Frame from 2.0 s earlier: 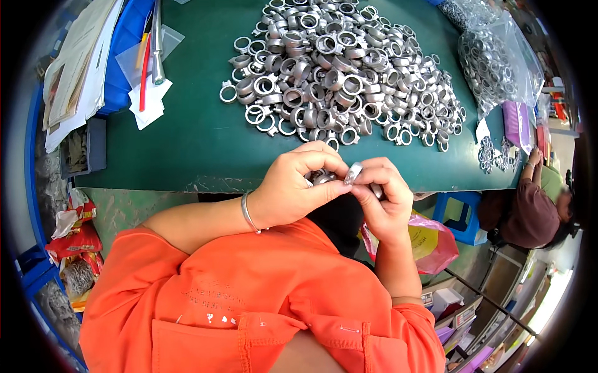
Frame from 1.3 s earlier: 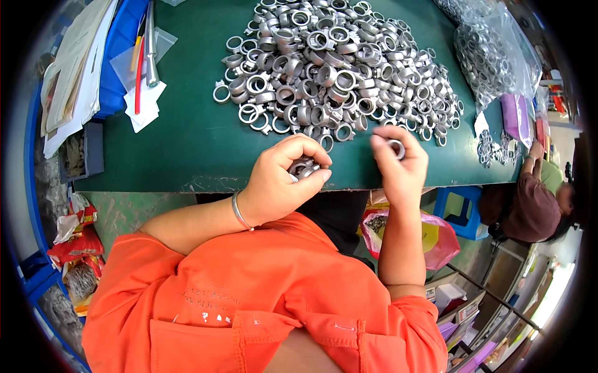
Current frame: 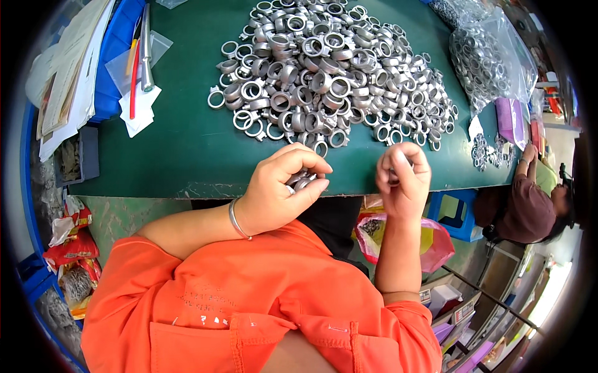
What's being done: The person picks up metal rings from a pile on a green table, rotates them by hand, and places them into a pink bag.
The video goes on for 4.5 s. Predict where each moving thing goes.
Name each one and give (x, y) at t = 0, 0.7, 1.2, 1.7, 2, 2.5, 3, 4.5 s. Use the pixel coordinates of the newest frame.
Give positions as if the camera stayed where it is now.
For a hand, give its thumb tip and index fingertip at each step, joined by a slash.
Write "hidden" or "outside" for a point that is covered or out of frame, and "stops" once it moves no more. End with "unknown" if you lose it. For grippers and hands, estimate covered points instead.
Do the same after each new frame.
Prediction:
handful of metal rings: (300, 180) (308, 181) (305, 184) (355, 169) (391, 204) (396, 244) hidden hidden
silver metal ring: (393, 174) (367, 191) (357, 188) hidden hidden hidden hidden hidden
silver metal ring: hidden (347, 170) (336, 191) hidden hidden hidden hidden hidden
silver metal ring: (394, 138) (394, 138) (394, 138) (394, 138) (394, 138) (394, 138) (395, 136) (350, 131)
left hand: (321, 182)/(323, 171) (333, 186)/(336, 177) (320, 186)/(324, 179) (346, 211)/(362, 209) (368, 235)/(384, 235) (349, 183)/(357, 180) (320, 179)/(328, 172) (337, 150)/(337, 145)
right hand: (397, 162)/(395, 146) (344, 181)/(347, 172) (335, 190)/(338, 178) (367, 154)/(330, 155) (401, 182)/(381, 182) (417, 249)/(407, 244) (393, 148)/(394, 138) (353, 122)/(335, 126)

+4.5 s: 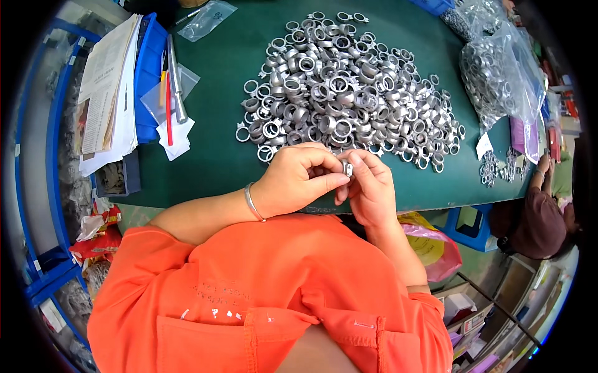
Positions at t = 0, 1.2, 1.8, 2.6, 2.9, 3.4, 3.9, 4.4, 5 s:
silver metal ring: (348, 169) (286, 151) (299, 161) hidden hidden hidden hidden hidden hidden
silver metal ring: hidden (334, 125) (335, 157) hidden hidden hidden hidden hidden hidden
silver metal ring: hidden hidden hidden (352, 141) (338, 150) (340, 153) (328, 174) hidden hidden
handful of metal rings: hidden hidden hidden hidden (300, 156) (302, 163) (307, 180) (295, 159) (297, 167)
left hand: (340, 179)/(341, 175) (311, 154)/(312, 154) (324, 168)/(325, 161) (319, 158)/(320, 158) (327, 160)/(329, 159) (328, 170)/(329, 163) (324, 154)/(334, 162) (320, 164)/(322, 162) (321, 171)/(326, 160)
right hand: (356, 155)/(341, 158) (338, 138)/(335, 126) (355, 150)/(346, 149) (356, 135)/(355, 129) (341, 162)/(341, 159) (341, 163)/(339, 139) (318, 185)/(333, 165) (333, 167)/(335, 162) (341, 169)/(340, 152)

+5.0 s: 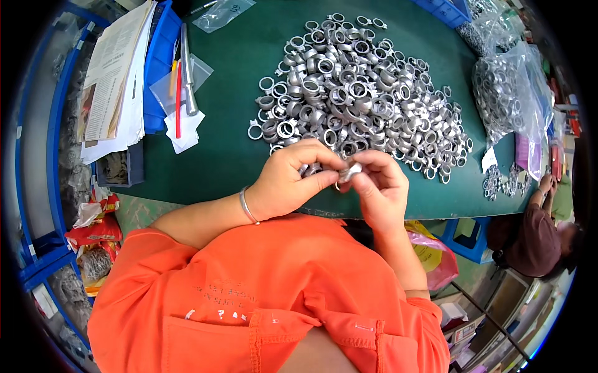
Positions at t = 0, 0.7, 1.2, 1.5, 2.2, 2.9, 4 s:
silver metal ring: hidden (349, 145) (350, 162) (346, 166) hidden hidden hidden
handful of metal rings: (311, 170) (313, 166) (312, 163) (312, 179) (313, 164) (313, 161) (307, 152)
left hand: (335, 175)/(341, 164) (329, 157)/(331, 156) (334, 168)/(334, 158) (323, 156)/(339, 163) (325, 154)/(333, 152) (330, 168)/(336, 150) (330, 159)/(329, 148)
right hand: (355, 175)/(355, 158) (346, 159)/(353, 152) (346, 177)/(369, 148) (343, 175)/(351, 163) (351, 160)/(357, 153) (348, 170)/(357, 152) (359, 138)/(351, 131)

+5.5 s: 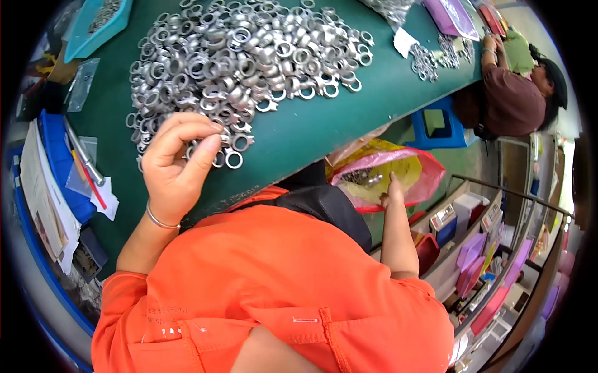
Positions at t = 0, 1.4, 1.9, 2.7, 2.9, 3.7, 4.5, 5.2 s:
silver metal ring: hidden (270, 142) (263, 147) (185, 141) (183, 143) (198, 153) hidden hidden
silver metal ring: hidden hidden hidden (234, 85) (230, 84) (229, 126) hidden hidden
silver metal ring: hidden hidden hidden hidden hidden hidden (246, 66) (226, 126)
left hand: (215, 140)/(214, 133) (260, 161)/(260, 156) (248, 147)/(261, 135) (212, 131)/(211, 125) (209, 132)/(209, 127) (227, 144)/(223, 139) (216, 141)/(223, 141) (221, 144)/(221, 137)
right hand: (392, 171)/(391, 173) (286, 132)/(272, 124) (262, 160)/(269, 145) (235, 83)/(233, 72) (236, 86)/(235, 69) (244, 118)/(231, 106) (240, 67)/(240, 54) (242, 112)/(232, 113)

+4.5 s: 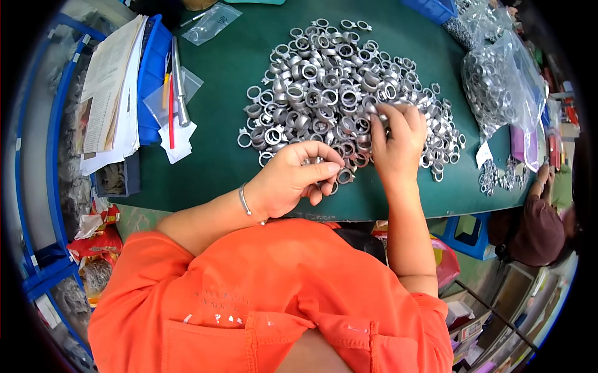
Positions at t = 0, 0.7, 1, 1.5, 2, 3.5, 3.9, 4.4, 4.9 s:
silver metal ring: (381, 117) (353, 158) (353, 164) hidden hidden hidden hidden hidden hidden
silver metal ring: hidden hidden hidden (346, 134) (348, 159) hidden hidden hidden hidden
silver metal ring: hidden hidden hidden hidden hidden (359, 128) (344, 157) (350, 156) (323, 176)
handful of metal rings: (314, 162) (315, 165) (313, 166) (310, 173) (311, 166) (307, 160) (309, 165) (311, 163) (304, 188)
left hand: (337, 164)/(340, 167) (342, 170)/(344, 165) (340, 167)/(346, 157) (330, 159)/(333, 163) (335, 173)/(339, 165) (330, 166)/(332, 161) (336, 172)/(335, 164) (332, 166)/(338, 153) (324, 162)/(329, 164)
right hand: (375, 115)/(382, 105) (370, 156)/(361, 151) (351, 178)/(360, 161) (348, 146)/(351, 141) (351, 165)/(350, 156) (369, 125)/(370, 123) (356, 147)/(345, 146) (346, 172)/(367, 149) (367, 144)/(370, 133)

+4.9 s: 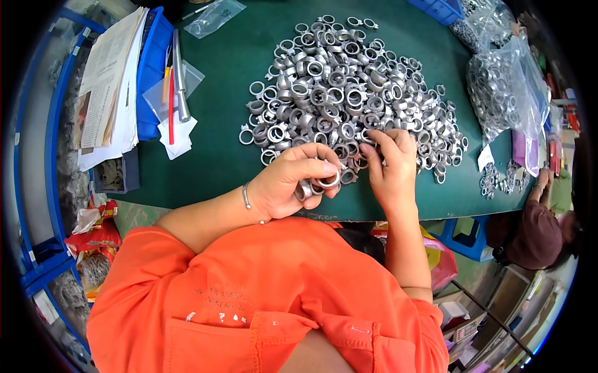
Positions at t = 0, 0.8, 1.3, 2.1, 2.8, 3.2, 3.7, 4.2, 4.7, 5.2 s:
silver metal ring: (368, 137) (352, 170) hidden hidden hidden hidden hidden hidden hidden hidden
handful of metal rings: (307, 188) (320, 176) (395, 194) hidden hidden hidden hidden hidden hidden hidden
silver metal ring: hidden hidden hidden (437, 169) (387, 186) (363, 184) (327, 164) (330, 174) (323, 171) (317, 167)
silver metal ring: hidden hidden hidden hidden hidden hidden (361, 164) (367, 177) hidden hidden
silver metal ring: hidden hidden hidden hidden hidden hidden hidden hidden (347, 129) (352, 163)
left hand: (329, 162)/(333, 165) (340, 180)/(344, 174) (381, 202)/(398, 192) (367, 188)/(378, 183) (372, 193)/(378, 186) (355, 156)/(373, 174) (353, 170)/(355, 167) (352, 180)/(356, 174) (339, 163)/(340, 167) (343, 175)/(342, 169)
right hand: (371, 145)/(374, 134) (353, 180)/(358, 174) (409, 173)/(393, 155) (434, 175)/(439, 171) (383, 196)/(391, 190) (356, 213)/(359, 207) (362, 174)/(366, 170) (368, 182)/(375, 162) (349, 136)/(353, 133) (360, 164)/(360, 154)

